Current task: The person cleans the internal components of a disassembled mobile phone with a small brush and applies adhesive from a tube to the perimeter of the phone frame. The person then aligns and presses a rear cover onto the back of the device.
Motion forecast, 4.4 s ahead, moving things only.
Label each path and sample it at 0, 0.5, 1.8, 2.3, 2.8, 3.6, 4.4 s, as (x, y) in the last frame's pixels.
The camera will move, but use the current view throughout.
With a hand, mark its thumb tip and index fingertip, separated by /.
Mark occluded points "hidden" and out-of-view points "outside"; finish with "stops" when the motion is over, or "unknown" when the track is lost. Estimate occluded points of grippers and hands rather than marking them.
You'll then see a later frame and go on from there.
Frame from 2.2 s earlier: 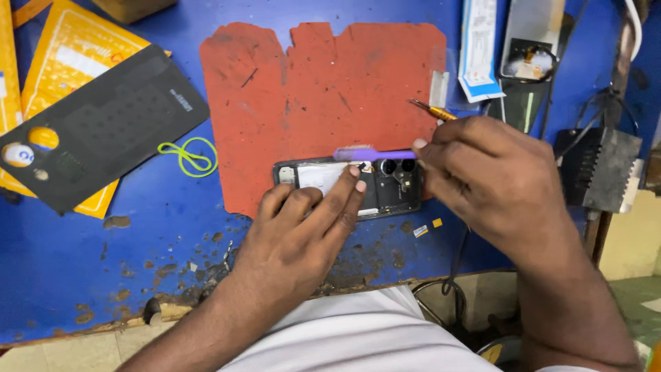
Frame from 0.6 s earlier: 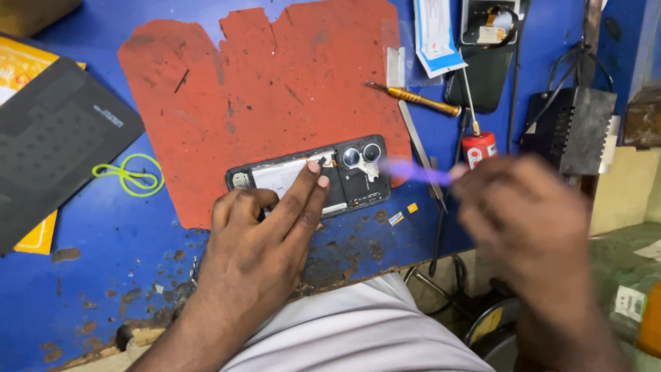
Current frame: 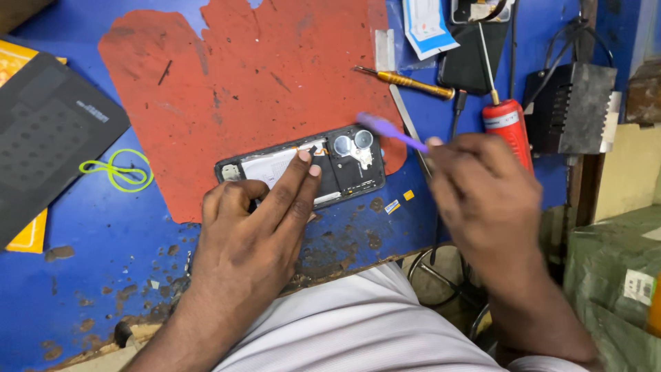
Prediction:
purple cleaning brush: (415, 145) (440, 170) (426, 189) (414, 188) (394, 194) (373, 204) (441, 107)
opened mobile phone: (299, 172) (297, 168) (300, 167) (310, 167) (324, 168) (330, 171) (320, 161)
left hand: (302, 221)/(311, 174) (299, 219)/(310, 173) (299, 218)/(312, 173) (300, 215)/(314, 173) (295, 209)/(310, 188) (291, 191)/(319, 170) outside
right hand: (430, 161)/(433, 149) (459, 192)/(463, 184) (444, 199)/(450, 192) (425, 190)/(435, 188) (405, 198)/(402, 193) (380, 213)/(378, 203) (460, 131)/(461, 118)

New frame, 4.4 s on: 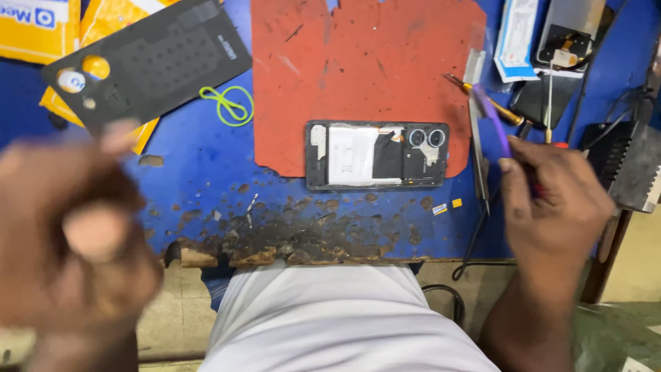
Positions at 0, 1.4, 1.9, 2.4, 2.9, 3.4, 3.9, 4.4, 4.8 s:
purple cleaning brush: (501, 136) (488, 126) stops
opened mobile phone: (376, 156) (368, 152) (372, 152) (363, 121) (336, 126) (359, 137) (351, 135) (333, 124) (333, 124)
blue and white adhesive tube: (517, 31) (517, 31) (517, 31) (517, 31) (517, 31) (517, 31) (517, 31) (474, 12) (408, 142)
left hand: (59, 196)/(47, 155) (336, 171)/(334, 103) (352, 183)/(341, 121) (371, 204)/(334, 155) (316, 194)/(332, 162) (336, 149)/(357, 116) (319, 148)/(347, 111) (303, 94)/(293, 37) (362, 158)/(363, 108)
right hand: (513, 161)/(519, 148) (454, 195)/(458, 185) (449, 181)/(455, 174) (394, 161)/(403, 121) (359, 185)/(394, 93) (361, 182)/(383, 115) (481, 69)/(503, 48) (494, 66)/(516, 4) (483, 190)/(429, 115)

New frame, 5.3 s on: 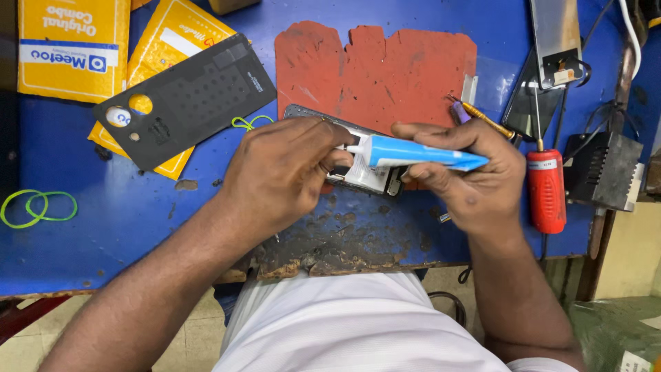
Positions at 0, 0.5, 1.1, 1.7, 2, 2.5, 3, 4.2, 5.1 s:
opened mobile phone: (351, 160) (351, 160) (340, 154) (355, 161) (359, 159) (365, 160) (368, 164) (342, 154) (352, 158)
blue and white adhesive tube: (418, 154) (443, 146) (401, 148) (418, 157) (425, 163) (437, 173) (435, 178) (392, 158) (445, 179)
small white tube cap: (339, 148) (283, 86) hidden hidden hidden hidden hidden hidden hidden
left hand: (341, 156)/(343, 140) (271, 80)/(291, 79) (324, 122)/(324, 111) (336, 161)/(359, 132) (339, 158)/(361, 135) (345, 164)/(370, 139) (351, 172)/(375, 147) (316, 177)/(330, 129) (320, 168)/(343, 144)
right hand: (424, 167)/(432, 150) (443, 160)/(453, 130) (392, 152)/(405, 132) (411, 158)/(426, 141) (420, 164)/(433, 148) (434, 171)/(449, 160) (431, 177)/(446, 164) (393, 161)/(400, 143) (439, 177)/(453, 163)

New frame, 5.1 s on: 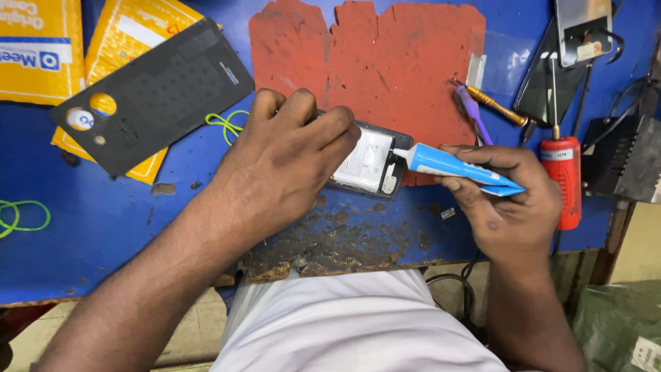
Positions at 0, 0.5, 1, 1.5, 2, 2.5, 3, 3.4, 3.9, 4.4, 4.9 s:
opened mobile phone: (353, 157) (358, 149) (360, 150) (365, 152) (365, 153) (339, 147) stops
blue and white adhesive tube: (460, 170) (434, 193) (435, 196) (460, 191) (472, 192) (481, 192) (468, 195) (467, 194) (472, 174) (485, 148) (477, 140)
small white tube cap: hidden hidden hidden hidden hidden hidden (101, 121) (128, 126) (157, 131) (182, 135) (174, 137)
left hand: (320, 164)/(344, 138) (353, 195)/(352, 136) (357, 191)/(350, 134) (372, 184)/(352, 144) (367, 184)/(358, 135) (365, 151)/(361, 136) (231, 86)/(238, 84) (201, 77)/(205, 66) (195, 71)/(192, 59) (194, 87)/(183, 44) (166, 78)/(168, 49)
right hand: (452, 172)/(470, 156) (422, 199)/(437, 177) (425, 198)/(437, 182) (451, 198)/(469, 180) (462, 203)/(484, 185) (472, 201)/(495, 178) (478, 188)/(481, 186) (474, 183)/(479, 185) (503, 173)/(492, 161) (508, 141)/(500, 135) (498, 127)/(490, 123)

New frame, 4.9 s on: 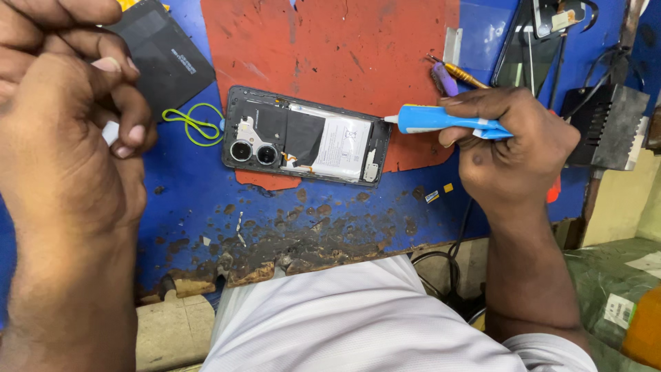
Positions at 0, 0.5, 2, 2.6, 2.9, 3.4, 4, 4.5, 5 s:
blue and white adhesive tube: (449, 122) (420, 112) (319, 81) (292, 86) (293, 106) (286, 141) (298, 162) (327, 168) (355, 172)
small white tube cap: (111, 132) (92, 124) (174, 110) (170, 110) hidden hidden hidden (149, 98) (153, 87)
left hand: (92, 61)/(91, 24) (80, 62)/(77, 36) (144, 122)/(161, 85) (141, 115)/(151, 86) (147, 115)/(164, 85) (159, 120)/(164, 88) (142, 112)/(139, 68) (123, 92)/(137, 80) (120, 88)/(139, 75)
right hand: (470, 108)/(463, 103) (450, 104)/(432, 97) (356, 65)/(328, 64) (328, 74)/(293, 67) (322, 87)/(299, 92) (322, 133)/(299, 129) (315, 148)/(307, 152) (345, 148)/(336, 157) (374, 153)/(366, 159)

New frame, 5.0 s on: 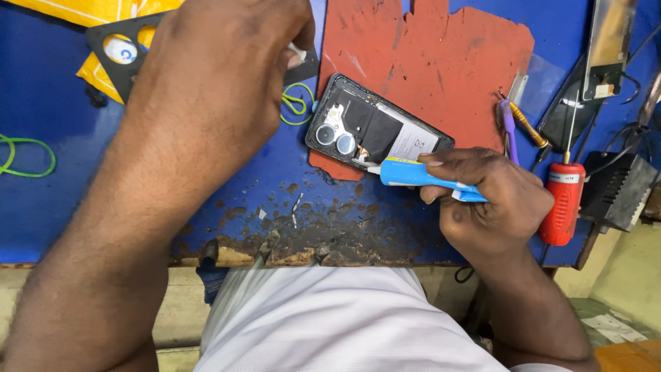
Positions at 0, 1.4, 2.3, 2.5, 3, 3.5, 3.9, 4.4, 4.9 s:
blue and white adhesive tube: (428, 177) (469, 196) (482, 205) (492, 199) (510, 165) (513, 153) (522, 162) (418, 115) (385, 93)
small white tube cap: (296, 53) hidden (280, 26) (287, 24) (285, 30) hidden hidden hidden hidden
left hand: (267, 45)/(290, 38) (276, 48)/(286, 38) (271, 44)/(288, 46) (268, 49)/(292, 42) (271, 53)/(293, 45) (269, 58)/(289, 53) (285, 51)/(297, 45) (287, 19)/(272, 9) (287, 23)/(271, 7)
right hand: (447, 164)/(447, 167) (490, 194)/(490, 197) (507, 205)/(502, 199) (516, 198)/(512, 193) (529, 157)/(533, 154) (530, 148)/(533, 145) (527, 143)/(541, 153) (430, 111)/(433, 100) (398, 82)/(395, 73)

